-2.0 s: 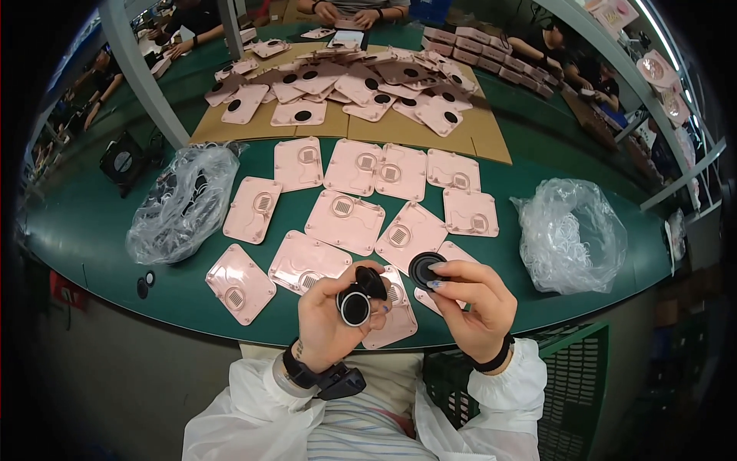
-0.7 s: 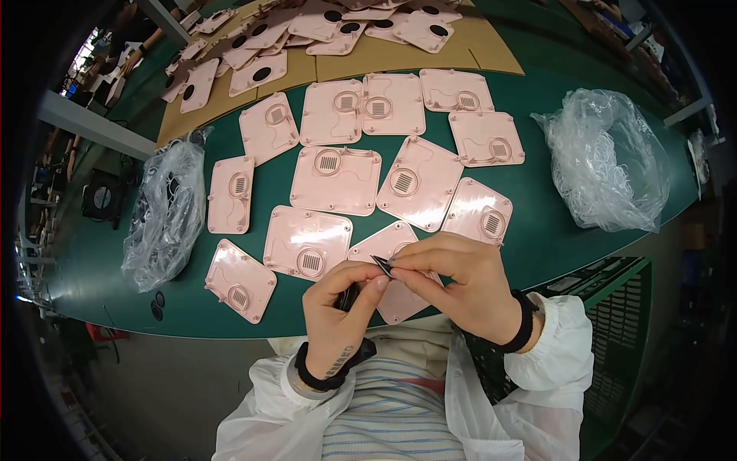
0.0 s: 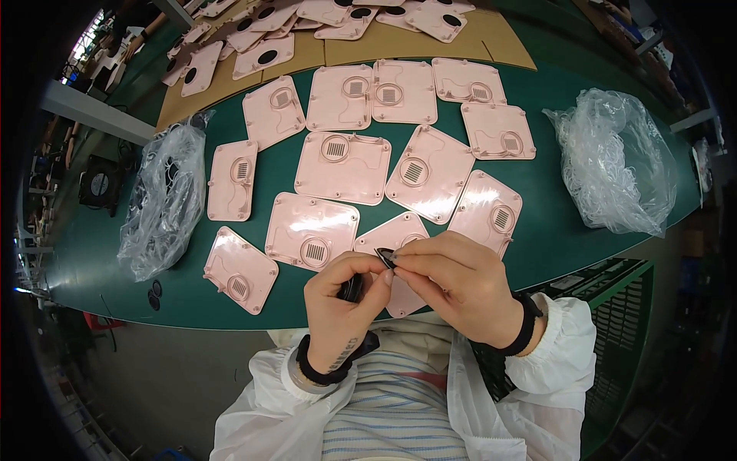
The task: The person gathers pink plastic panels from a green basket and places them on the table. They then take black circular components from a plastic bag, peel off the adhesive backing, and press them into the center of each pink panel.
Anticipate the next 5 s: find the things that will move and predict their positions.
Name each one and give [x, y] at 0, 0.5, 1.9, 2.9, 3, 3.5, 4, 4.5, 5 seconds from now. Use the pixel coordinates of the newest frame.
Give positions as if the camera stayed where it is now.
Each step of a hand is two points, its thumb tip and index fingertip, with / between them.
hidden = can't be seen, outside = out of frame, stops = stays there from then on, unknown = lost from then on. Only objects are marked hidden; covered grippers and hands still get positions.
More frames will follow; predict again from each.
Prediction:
black round disc: [386, 257] [385, 253] [408, 233] [416, 172] stops
bunch of black discs with white backing: [351, 288] [358, 293] [355, 260] hidden hidden hidden hidden hidden hidden
left hand: [387, 274]/[384, 269] [387, 272]/[384, 266] [390, 250]/[398, 244] [391, 226]/[392, 195] [391, 226]/[392, 195] [391, 225]/[393, 192] [393, 224]/[404, 184] [395, 214]/[406, 178] [407, 215]/[412, 182]
right hand: [411, 274]/[407, 262] [409, 272]/[402, 256] [428, 234]/[428, 213] [424, 170]/[429, 169] [425, 170]/[429, 169] [423, 170]/[429, 168] [433, 171]/[440, 149] [441, 208]/[431, 165] [436, 210]/[432, 175]

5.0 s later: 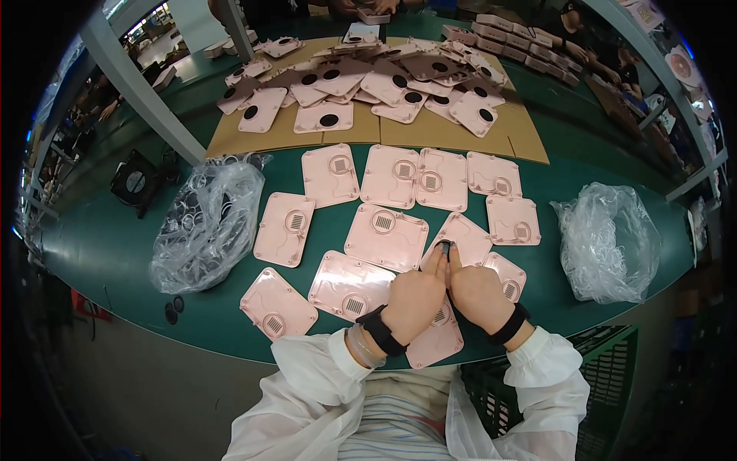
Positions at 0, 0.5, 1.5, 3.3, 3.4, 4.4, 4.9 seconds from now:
black round disc: hidden hidden [481, 234] [502, 235] [502, 235] [500, 235] [505, 243]
bunch of black discs with white backing: hidden [443, 251] [464, 240] [468, 245] [469, 245] [466, 245] [478, 256]
left hand: [431, 285]/[439, 258] [430, 235]/[442, 236] [483, 222]/[489, 209] [503, 249]/[501, 244] [502, 249]/[500, 244] [496, 253]/[494, 248] [500, 257]/[498, 251]
right hand: [455, 282]/[455, 253] [454, 266]/[456, 249] [496, 239]/[494, 239] [515, 255]/[516, 241] stops

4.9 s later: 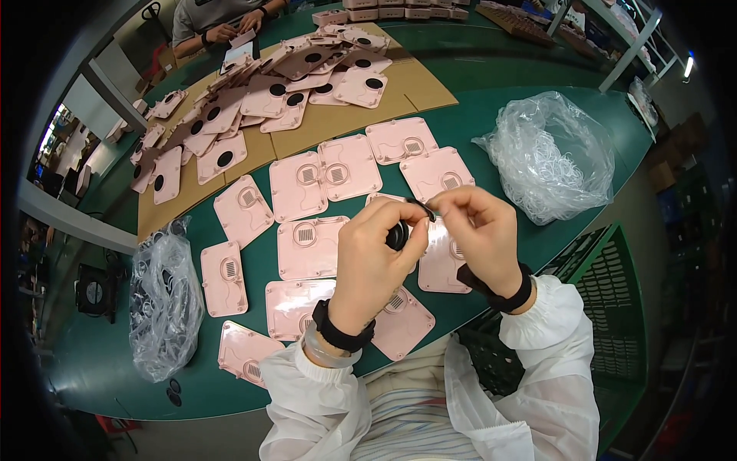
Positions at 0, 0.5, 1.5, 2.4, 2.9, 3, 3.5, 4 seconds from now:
black round disc: [423, 209] [427, 210] [456, 174] [453, 179] [452, 182] [453, 182] [453, 186] [453, 189]
left hand: [420, 226]/[416, 220] [416, 220]/[410, 218] [402, 241]/[399, 224] [402, 262]/[395, 237] [401, 260]/[394, 236] stops
right hand: [440, 218]/[438, 202] [443, 215]/[446, 190] [465, 175]/[468, 174] [463, 179]/[466, 179] [462, 181]/[466, 181] [461, 182]/[466, 182] [459, 184]/[469, 187] [456, 187]/[472, 179]

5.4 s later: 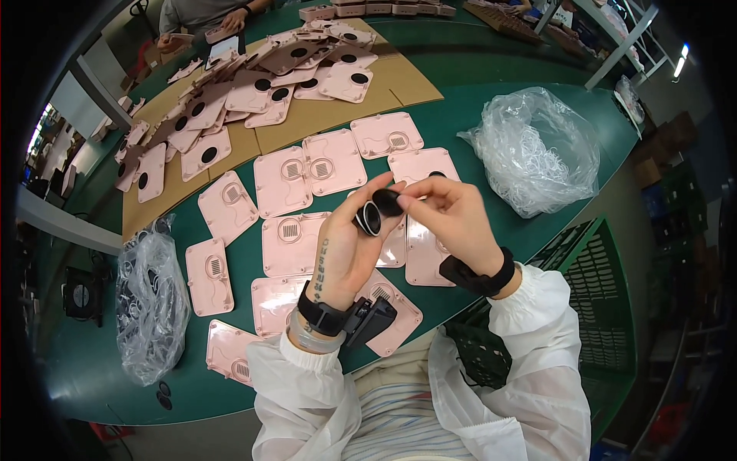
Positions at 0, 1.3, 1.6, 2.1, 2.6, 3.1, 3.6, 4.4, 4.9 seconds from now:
black round disc: [388, 203] [401, 187] [399, 192] [400, 193] [395, 195] [399, 194] [401, 196] [414, 202] [407, 170]
bunch of black discs with white backing: [368, 218] [368, 216] [370, 217] [376, 219] [371, 218] [385, 227] [388, 227] [366, 213] [356, 214]
white backing rings: hidden [476, 181] hidden hidden hidden [472, 191] [472, 192] [456, 205] hidden
left hand: [364, 185]/[389, 179] [396, 197]/[399, 199] [400, 205]/[399, 203] [405, 207]/[402, 204] [396, 209]/[393, 209] [405, 212]/[400, 206] [407, 213]/[401, 208] [394, 204]/[397, 207] [385, 195]/[393, 198]
right hand: [403, 209]/[404, 199] [425, 205]/[424, 195] [420, 205]/[418, 195] [424, 206]/[421, 199] [418, 210]/[414, 197] [419, 207]/[417, 197] [421, 208]/[419, 198] [464, 181]/[468, 158] [428, 171]/[432, 163]

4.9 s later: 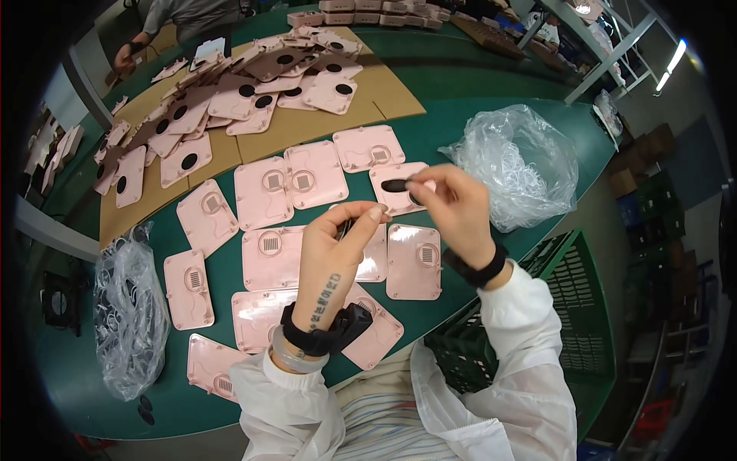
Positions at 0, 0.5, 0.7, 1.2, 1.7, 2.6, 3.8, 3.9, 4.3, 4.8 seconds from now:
black round disc: [395, 186] [386, 153] [390, 153] [389, 154] [388, 155] [390, 156] [383, 154] stops
black round disc: hidden hidden hidden hidden hidden hidden hidden hidden [363, 208] [398, 202]
bunch of black discs with white backing: [346, 228] hidden hidden hidden hidden hidden [334, 222] [340, 225] [327, 220] hidden
left hand: [375, 211]/[383, 213] [314, 191]/[329, 188] stops
right hand: [415, 187]/[420, 179] [392, 149]/[396, 150] [394, 150]/[398, 151] [394, 150]/[396, 151] [391, 156]/[399, 154] [383, 153]/[405, 146] [340, 214]/[341, 207] [347, 215]/[344, 204] [382, 210]/[375, 203] [414, 220]/[418, 221]

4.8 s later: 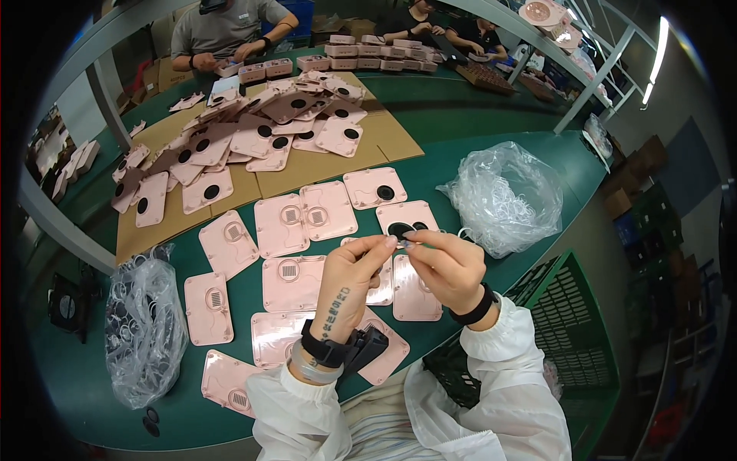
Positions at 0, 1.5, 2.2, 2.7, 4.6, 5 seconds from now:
black round disc: [401, 232] [396, 244] [398, 245] [400, 246] [322, 213] [322, 214]
bunch of black discs with white backing: hidden [374, 264] [384, 271] [379, 266] [249, 245] [251, 244]
left hand: [388, 238]/[394, 243] [397, 256]/[393, 252] [401, 260]/[397, 255] [401, 257]/[397, 256] [235, 218]/[245, 206] [238, 218]/[248, 204]
right hand: [415, 247]/[418, 246] [413, 256]/[411, 246] [413, 259]/[414, 249] [414, 251]/[413, 227] [326, 211]/[332, 211] [322, 217]/[333, 210]

